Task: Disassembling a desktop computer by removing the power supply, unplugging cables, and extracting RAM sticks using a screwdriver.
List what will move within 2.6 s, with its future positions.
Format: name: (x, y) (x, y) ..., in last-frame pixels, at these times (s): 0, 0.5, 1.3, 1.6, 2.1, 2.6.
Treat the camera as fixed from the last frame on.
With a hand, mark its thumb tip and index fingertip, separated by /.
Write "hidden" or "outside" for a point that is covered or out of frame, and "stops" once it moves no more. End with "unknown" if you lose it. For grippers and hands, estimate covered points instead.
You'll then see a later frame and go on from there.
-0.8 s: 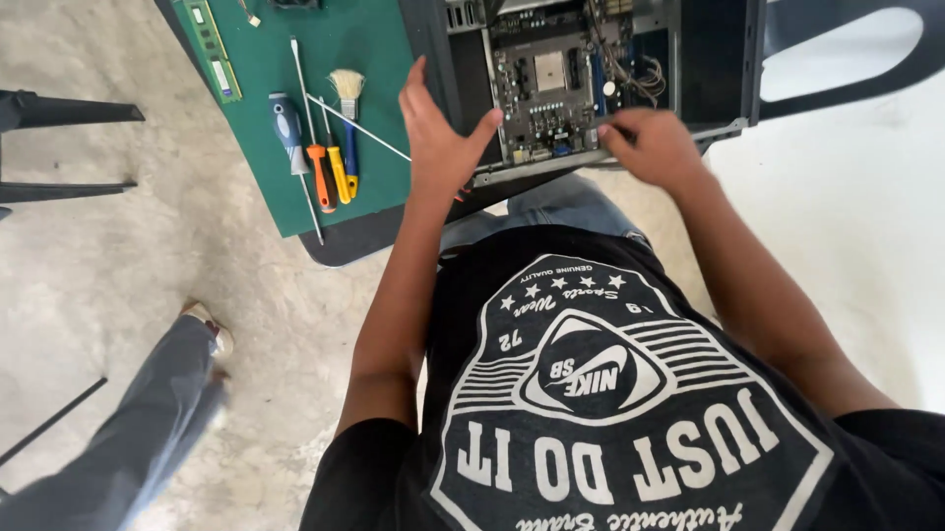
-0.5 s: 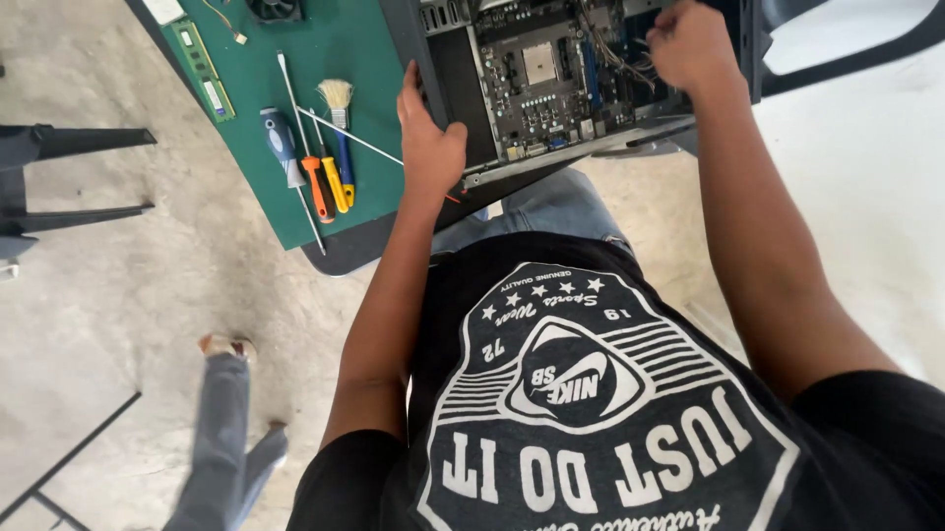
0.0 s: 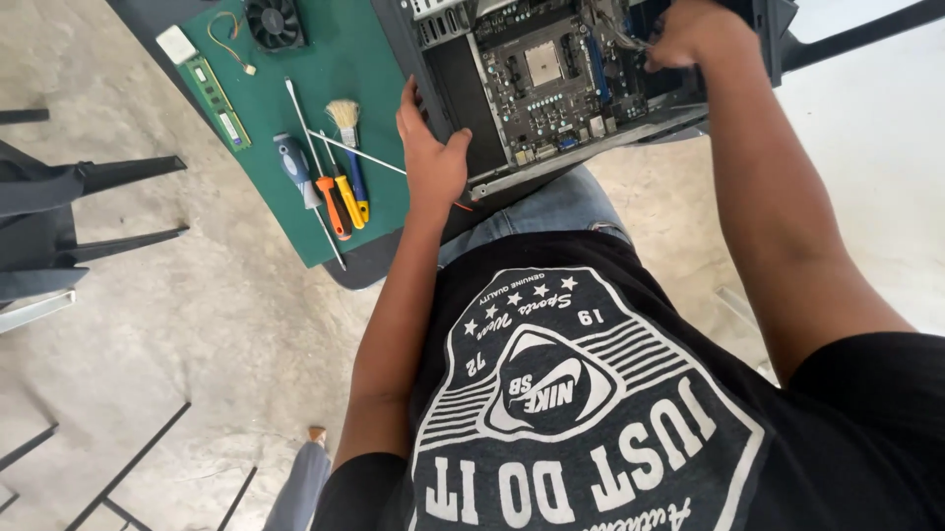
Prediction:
bundle of computer cables: (623, 32) (624, 24) (627, 9) (619, 4) (557, 33) (557, 33)
left hand: (463, 126)/(411, 76) (463, 124)/(411, 78) (466, 119)/(413, 75) (467, 124)/(413, 78) (402, 142)/(404, 128) (378, 198)/(375, 181)

